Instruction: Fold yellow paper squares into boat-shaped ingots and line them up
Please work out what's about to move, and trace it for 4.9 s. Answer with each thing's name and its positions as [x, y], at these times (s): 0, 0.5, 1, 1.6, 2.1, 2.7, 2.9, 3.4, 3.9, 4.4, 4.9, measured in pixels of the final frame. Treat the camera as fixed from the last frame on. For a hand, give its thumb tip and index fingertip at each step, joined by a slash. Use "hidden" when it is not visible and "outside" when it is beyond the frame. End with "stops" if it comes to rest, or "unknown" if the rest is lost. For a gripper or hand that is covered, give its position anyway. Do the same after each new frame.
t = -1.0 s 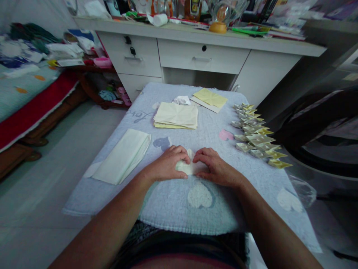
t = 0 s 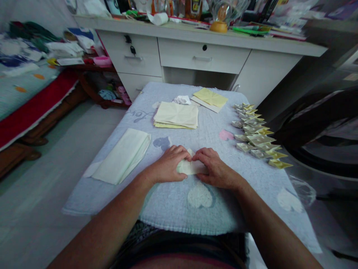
right hand: [201, 176]/[192, 163] [198, 176]/[191, 163] [201, 176]/[192, 163] [204, 176]/[193, 162] [210, 174]/[197, 160] [210, 171]/[200, 164] [210, 172]/[200, 165] [208, 172]/[198, 164] [205, 172]/[200, 168] [203, 171]/[200, 169] [202, 170]/[199, 168]

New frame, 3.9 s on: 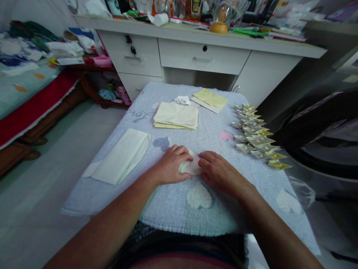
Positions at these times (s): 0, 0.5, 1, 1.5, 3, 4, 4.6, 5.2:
left hand: [189, 176]/[193, 162] [189, 176]/[194, 162] [189, 176]/[194, 163] [187, 174]/[191, 165] [185, 166]/[183, 168] [188, 165]/[188, 166] [187, 163]/[183, 166] [183, 163]/[176, 165]
right hand: [205, 172]/[199, 169] [203, 172]/[199, 169] [201, 170]/[198, 169] [201, 172]/[199, 169] [196, 164]/[193, 166] [196, 165]/[195, 164] [195, 162]/[195, 164] [200, 160]/[203, 163]

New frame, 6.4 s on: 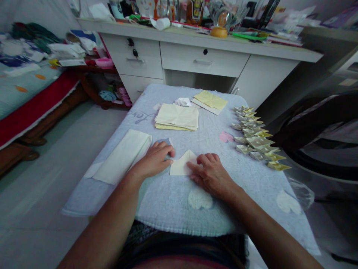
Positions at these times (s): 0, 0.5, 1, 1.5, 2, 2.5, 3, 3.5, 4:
pale yellow folded paper: [186, 164] [187, 163] [188, 164] [190, 165] [187, 163] [188, 162] [193, 150] [200, 149] [202, 149]
left hand: [171, 161]/[173, 159] [175, 165]/[176, 158] [170, 165]/[175, 159] [170, 165]/[177, 161] [178, 165]/[178, 161] [184, 162]/[179, 162] [188, 150]/[183, 150] [195, 162]/[191, 156] [195, 163]/[193, 154]
right hand: [192, 176]/[187, 165] [188, 187]/[185, 167] [207, 183]/[203, 167] [213, 168]/[212, 167] [189, 164]/[192, 153] [193, 159]/[196, 154] [200, 150]/[201, 144] [201, 149]/[199, 141] [204, 147]/[203, 140]

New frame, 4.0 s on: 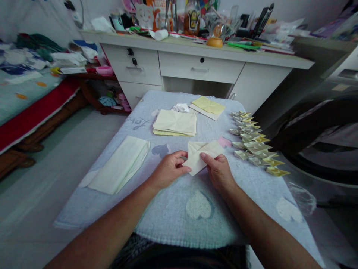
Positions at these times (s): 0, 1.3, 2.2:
pale yellow folded paper: [200, 155] [191, 159] [191, 164]
left hand: [192, 170]/[191, 160] [188, 160]/[189, 156] [181, 165]/[186, 162]
right hand: [202, 153]/[200, 146] [208, 165]/[203, 150] [202, 162]/[201, 156]

